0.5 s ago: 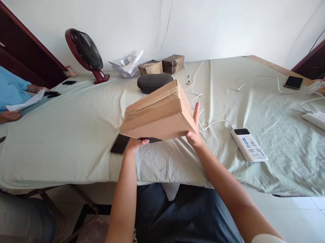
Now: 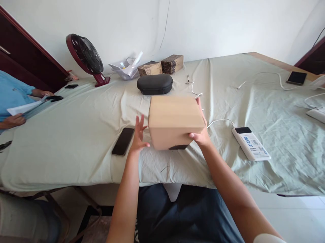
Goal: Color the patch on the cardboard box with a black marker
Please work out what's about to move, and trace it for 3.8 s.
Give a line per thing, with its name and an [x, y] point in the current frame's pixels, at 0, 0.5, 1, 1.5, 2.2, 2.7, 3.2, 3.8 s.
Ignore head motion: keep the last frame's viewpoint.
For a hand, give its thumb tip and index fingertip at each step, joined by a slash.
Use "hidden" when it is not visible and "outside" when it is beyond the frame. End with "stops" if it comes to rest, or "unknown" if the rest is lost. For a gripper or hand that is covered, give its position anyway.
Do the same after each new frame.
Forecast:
cardboard box with black patch: [175, 122] [150, 117] [157, 117] [156, 125] [161, 123] [160, 121] [161, 119] [169, 124]
right hand: [187, 136]/[190, 99] [178, 139]/[188, 100] [176, 137]/[185, 101] [176, 144]/[183, 104] [190, 113]/[182, 106] [183, 128]/[181, 108] [178, 124]/[176, 110] [183, 138]/[191, 98]

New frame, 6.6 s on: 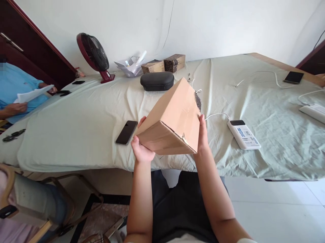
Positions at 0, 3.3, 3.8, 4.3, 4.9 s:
cardboard box with black patch: [172, 119] [156, 131] [158, 132] [167, 130] [156, 120]
black marker: hidden hidden hidden [202, 140] [190, 159]
left hand: [133, 133]/[146, 118] [148, 142]/[133, 120] [149, 144]/[136, 120] [158, 148]/[146, 121] [164, 136]/[145, 116]
right hand: [199, 112]/[180, 110] [178, 121]/[177, 120] unknown

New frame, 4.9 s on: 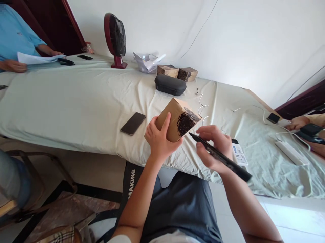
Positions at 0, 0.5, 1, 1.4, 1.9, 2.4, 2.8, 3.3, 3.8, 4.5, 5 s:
cardboard box with black patch: [177, 120] [174, 124] [177, 124] [176, 124] [175, 123] [179, 125] [178, 126] [178, 125] [169, 123] [160, 121] [160, 120]
black marker: [221, 157] [211, 145] [223, 131] [218, 124] [227, 124] [215, 143] [213, 142] [203, 148] [196, 166] [196, 135] hidden
left hand: [178, 136]/[169, 113] [182, 138]/[175, 115] [178, 141]/[171, 117] [176, 142]/[166, 117] [173, 141]/[160, 117] stops
right hand: [199, 143]/[195, 136] [191, 133]/[193, 133] [201, 124]/[202, 125] [199, 121]/[203, 123] [207, 123]/[210, 126] [202, 132]/[202, 133] [201, 132]/[201, 131] [189, 138]/[190, 140] [181, 159]/[181, 157] [195, 136]/[192, 134] [186, 120]/[184, 121]

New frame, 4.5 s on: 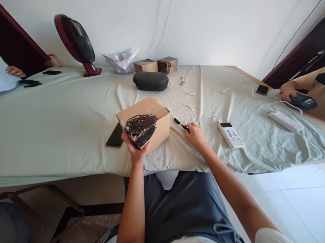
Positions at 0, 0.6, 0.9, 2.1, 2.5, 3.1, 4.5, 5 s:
cardboard box with black patch: [145, 124] [145, 123] [144, 124] [150, 119] [152, 115] [154, 114] [152, 113] [151, 113]
black smartphone: [116, 136] [116, 136] [116, 136] [116, 136] [116, 136] [119, 136] [138, 135] [140, 138]
left hand: [151, 143]/[125, 129] [150, 142]/[129, 130] [149, 144]/[127, 132] [149, 136]/[140, 129] [140, 130]/[140, 127] [124, 134]/[112, 131] [131, 126]/[144, 124] [142, 135]/[146, 128]
right hand: [187, 130]/[184, 128] [174, 115]/[173, 116] [180, 107]/[181, 119] [172, 114]/[165, 113] [162, 137]/[164, 110] [161, 134]/[166, 108] [163, 134]/[163, 107] unknown

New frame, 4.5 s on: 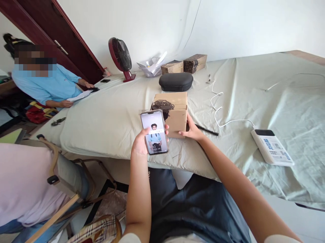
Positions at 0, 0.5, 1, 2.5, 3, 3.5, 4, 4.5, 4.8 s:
cardboard box with black patch: [171, 113] [170, 114] [169, 114] [168, 121] [170, 125] [173, 130] [178, 139] [183, 142] [187, 134]
black smartphone: [154, 132] [156, 136] hidden [143, 127] [143, 129] stops
left hand: [150, 125]/[162, 124] [158, 134]/[162, 127] unknown

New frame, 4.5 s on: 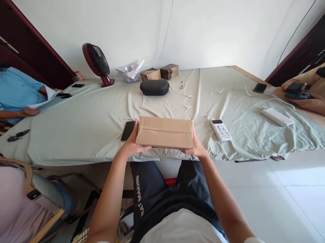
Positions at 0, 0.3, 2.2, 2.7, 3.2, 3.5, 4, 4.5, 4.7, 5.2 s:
cardboard box with black patch: [165, 133] [167, 126] [171, 113] [163, 111] [166, 113] [176, 113] [172, 113] [167, 115] [164, 115] [163, 120]
right hand: [179, 151]/[191, 120] [182, 143]/[191, 115] [176, 130]/[174, 114] [176, 127]/[175, 114] unknown

